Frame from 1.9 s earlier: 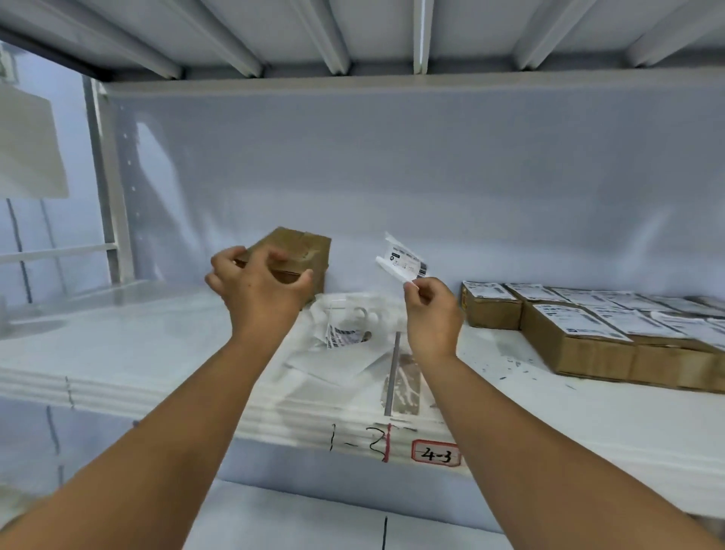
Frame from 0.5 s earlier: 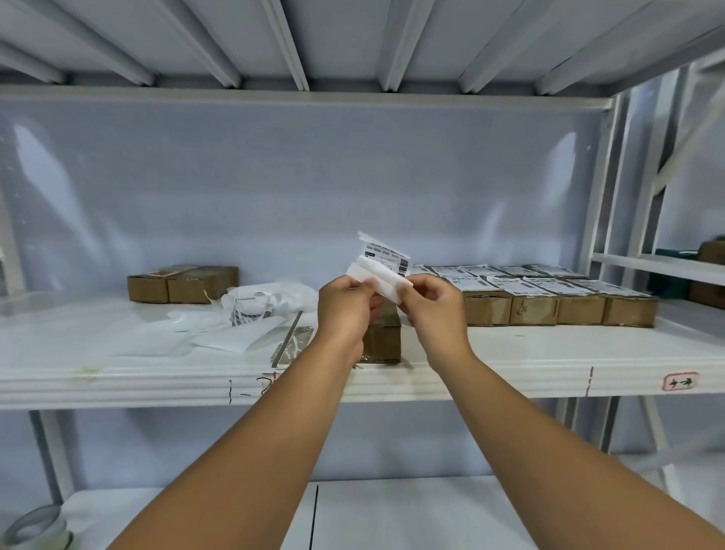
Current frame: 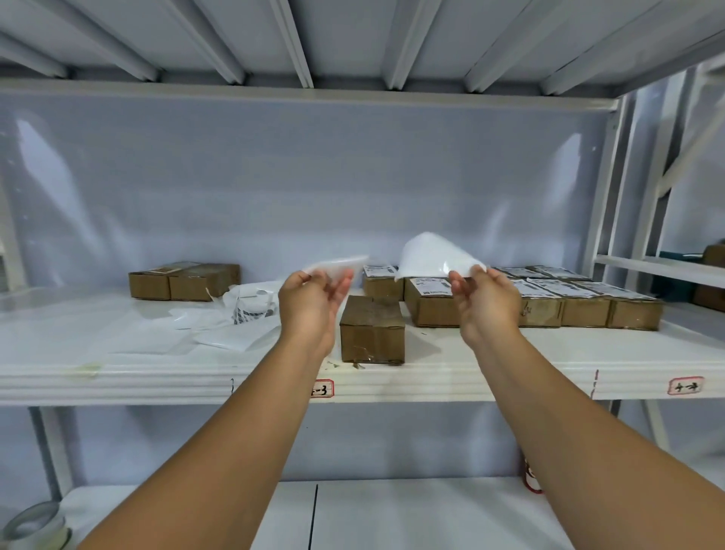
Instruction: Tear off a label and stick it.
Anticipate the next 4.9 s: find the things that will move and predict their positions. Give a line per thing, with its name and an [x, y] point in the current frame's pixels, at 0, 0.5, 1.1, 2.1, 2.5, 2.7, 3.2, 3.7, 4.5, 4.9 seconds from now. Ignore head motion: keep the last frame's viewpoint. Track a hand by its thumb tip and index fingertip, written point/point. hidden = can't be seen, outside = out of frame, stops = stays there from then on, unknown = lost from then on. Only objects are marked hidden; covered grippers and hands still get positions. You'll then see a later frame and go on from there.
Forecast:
white printed shipping label: [436, 256] [349, 252] [267, 274] [358, 259] [380, 268] [384, 272] [372, 285] [373, 294] stops
white label backing sheet: [336, 266] [273, 276] [193, 312] [185, 317] stops
left hand: [321, 275]/[325, 272] [277, 288]/[279, 272] [177, 321]/[162, 300] [325, 258]/[334, 253] [364, 289]/[373, 260] [369, 291]/[379, 256] [349, 301]/[363, 272] [350, 310]/[365, 285] [367, 286]/[372, 281] [362, 306]/[367, 275]
right hand: [473, 269]/[476, 266] [373, 264]/[362, 263] [298, 290]/[274, 258] [385, 279]/[364, 243] [415, 263]/[401, 266] [403, 288]/[396, 280] [389, 301]/[377, 289] [385, 311]/[371, 306] [389, 304]/[374, 303] [390, 311]/[376, 303]

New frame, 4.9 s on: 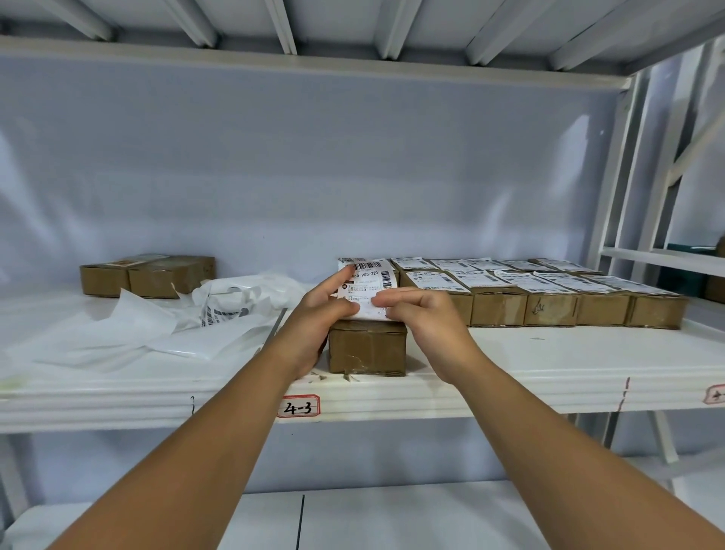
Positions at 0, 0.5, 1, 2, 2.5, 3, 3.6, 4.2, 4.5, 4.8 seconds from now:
white printed shipping label: [367, 289] [368, 290] [367, 291] [367, 290] [369, 289] [368, 299] [365, 302] [366, 311] stops
left hand: [354, 304]/[359, 268] [358, 315]/[370, 277] [353, 314]/[366, 274] [349, 324]/[369, 276] [352, 325]/[385, 287] [351, 325]/[376, 305] [338, 325]/[377, 305] [355, 306]/[367, 294] [354, 307]/[360, 290] [358, 309]/[361, 290]
right hand: [387, 310]/[370, 300] [385, 314]/[366, 303] [382, 315]/[366, 305] [381, 313]/[366, 305] [381, 313]/[366, 310] [386, 315]/[362, 309] [385, 314]/[364, 307] [384, 311]/[369, 307] [371, 312]/[356, 297] [366, 311]/[354, 291]

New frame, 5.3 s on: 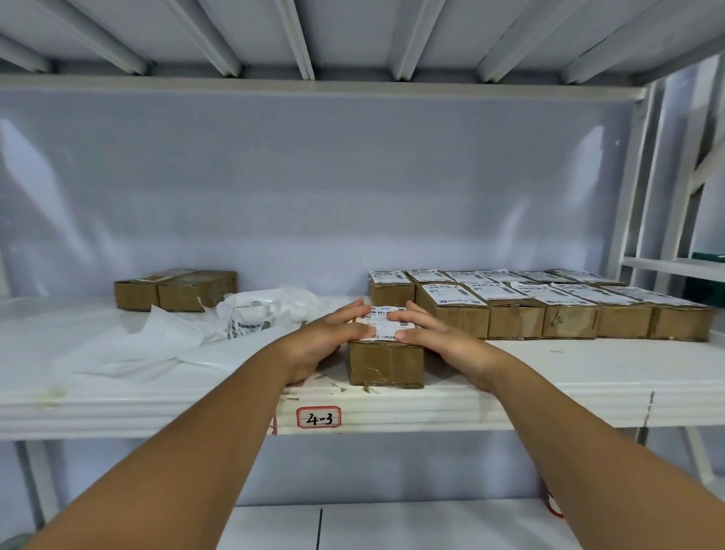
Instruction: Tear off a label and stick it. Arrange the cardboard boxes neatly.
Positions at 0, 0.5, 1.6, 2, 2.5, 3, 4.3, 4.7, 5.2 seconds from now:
small brown cardboard box: [386, 354] [387, 341] [404, 313] stops
white printed shipping label: [384, 324] [385, 316] [403, 295] stops
white printed shipping label: hidden hidden hidden hidden hidden hidden [264, 297] [264, 308] [261, 312]
curled white label paper strip: [255, 315] [255, 315] [255, 315] [255, 315] [255, 315] [243, 320] [253, 281] [254, 290] [256, 327]
left hand: [376, 329]/[380, 306] [378, 318]/[374, 324] [398, 337]/[382, 296] [380, 324]/[383, 296] [255, 301]/[238, 305] [244, 343]/[250, 338] [212, 292]/[226, 264] [243, 309]/[247, 296] [235, 288]/[236, 290]
right hand: [391, 331]/[379, 310] [397, 331]/[394, 316] [428, 328]/[431, 306] [430, 326]/[424, 300] [361, 328]/[351, 326] [266, 310]/[274, 306] [290, 294]/[279, 287] [270, 291]/[262, 292] [275, 295]/[263, 286]

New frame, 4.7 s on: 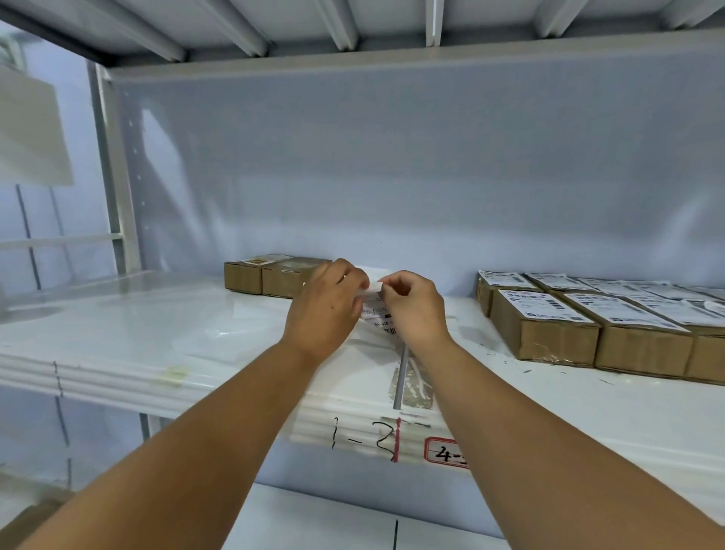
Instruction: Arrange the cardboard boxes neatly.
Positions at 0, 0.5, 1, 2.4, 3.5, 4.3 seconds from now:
white printed shipping label: [375, 304] [371, 308] [375, 324] [295, 243] [380, 273] [360, 261]
curled white label paper strip: [372, 284] [371, 327] [375, 339] [410, 297] [342, 330] [342, 330]
left hand: [352, 303]/[358, 290] [346, 279]/[347, 281] [342, 299]/[348, 296] [278, 262]/[254, 234] [341, 286]/[338, 244] [311, 276]/[302, 264]
right hand: [383, 285]/[373, 286] [387, 291]/[375, 279] [373, 299]/[381, 290] [443, 302]/[445, 294] [402, 273]/[391, 285] [360, 269]/[360, 274]

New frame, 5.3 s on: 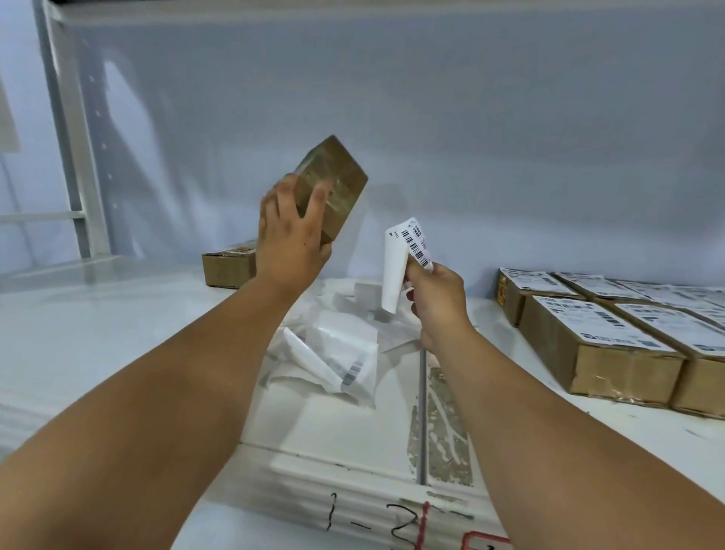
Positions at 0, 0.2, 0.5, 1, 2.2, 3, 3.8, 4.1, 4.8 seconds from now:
small brown cardboard box: [326, 191] [368, 163] [459, 130] [629, 399] [618, 517] stops
white printed shipping label: [404, 259] [415, 255] [470, 249] [654, 287] [639, 342] [562, 347] [555, 356] [560, 348] [558, 375]
left hand: [326, 243]/[321, 183] [372, 225]/[342, 152] [410, 231]/[424, 128] [593, 388]/[499, 288] [658, 420]/[654, 323] [523, 395]/[548, 399] [514, 407]/[551, 423] [535, 406]/[556, 418] [556, 420]/[583, 438]
right hand: [403, 258]/[403, 272] [409, 253]/[408, 265] [463, 247]/[462, 258] [633, 301]/[627, 301] [603, 328]/[613, 333] [582, 312]/[564, 338] [587, 313]/[558, 323] [582, 316]/[559, 334] [543, 344]/[565, 353]

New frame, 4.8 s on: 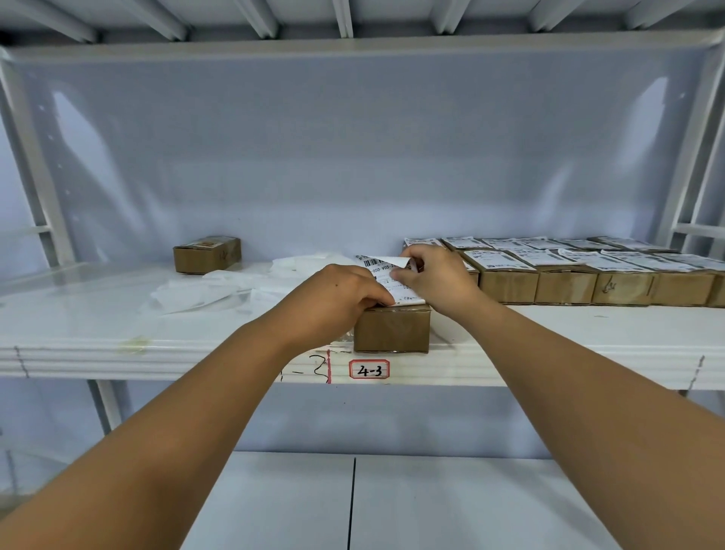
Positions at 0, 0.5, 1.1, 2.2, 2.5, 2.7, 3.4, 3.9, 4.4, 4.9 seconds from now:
small brown cardboard box: [393, 323] [393, 323] [393, 323] [392, 320] [391, 321] [392, 321] [392, 321] [393, 320] [402, 305] [404, 300]
white printed shipping label: [389, 280] [392, 281] [398, 285] [401, 292] [399, 292] [399, 292] [394, 291] [390, 292] [396, 279] [402, 280]
left hand: [376, 294]/[393, 303] [385, 308]/[395, 304] [391, 299]/[400, 300] [413, 304]/[408, 284] [410, 305]/[395, 277] [414, 310]/[397, 279] [398, 301]/[392, 280] [381, 293]/[373, 268] [368, 271]/[383, 281] [362, 316]/[381, 290]
right hand: [390, 269]/[399, 272] [388, 279]/[394, 269] [399, 277]/[414, 272] [407, 279]/[400, 272] [406, 277]/[403, 269] [406, 276]/[399, 270] [405, 291]/[395, 274] [398, 301]/[386, 281] [393, 308]/[392, 270] [381, 312]/[419, 283]

